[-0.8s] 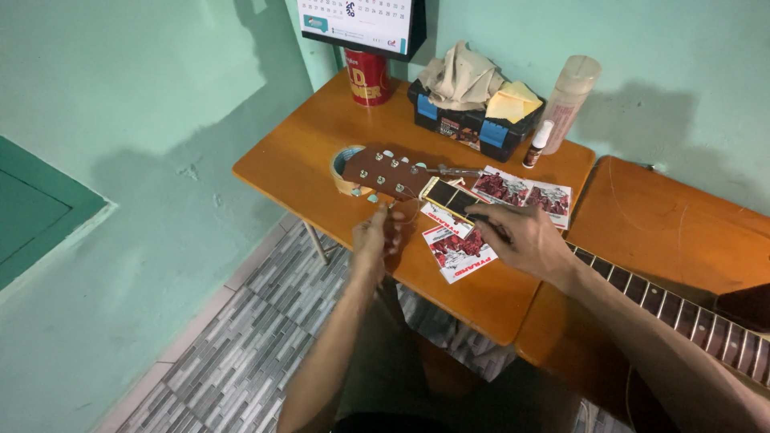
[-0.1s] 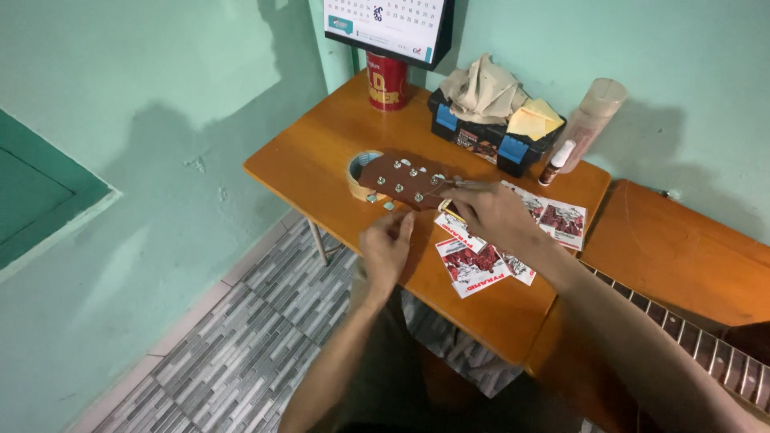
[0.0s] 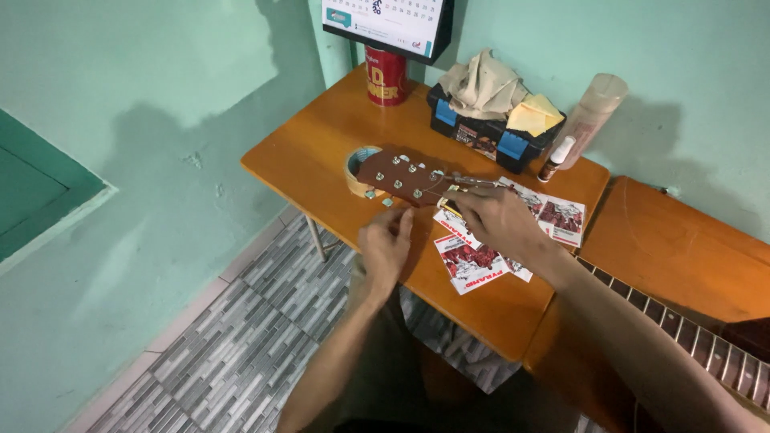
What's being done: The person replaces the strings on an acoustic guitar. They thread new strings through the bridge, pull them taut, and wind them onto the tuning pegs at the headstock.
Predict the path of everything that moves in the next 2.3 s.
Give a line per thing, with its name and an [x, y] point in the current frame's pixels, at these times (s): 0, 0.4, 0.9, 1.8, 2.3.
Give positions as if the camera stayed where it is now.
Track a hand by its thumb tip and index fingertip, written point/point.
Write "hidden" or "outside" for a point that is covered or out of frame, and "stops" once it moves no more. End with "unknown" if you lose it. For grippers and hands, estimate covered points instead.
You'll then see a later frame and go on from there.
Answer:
left hand: [410, 210]/[410, 211] [410, 212]/[407, 214] [412, 212]/[408, 213] [422, 197]/[420, 190] [414, 200]/[420, 198]
right hand: [462, 205]/[447, 199] [492, 227]/[480, 219] [476, 194]/[462, 183] [476, 213]/[462, 204] [473, 213]/[462, 204]

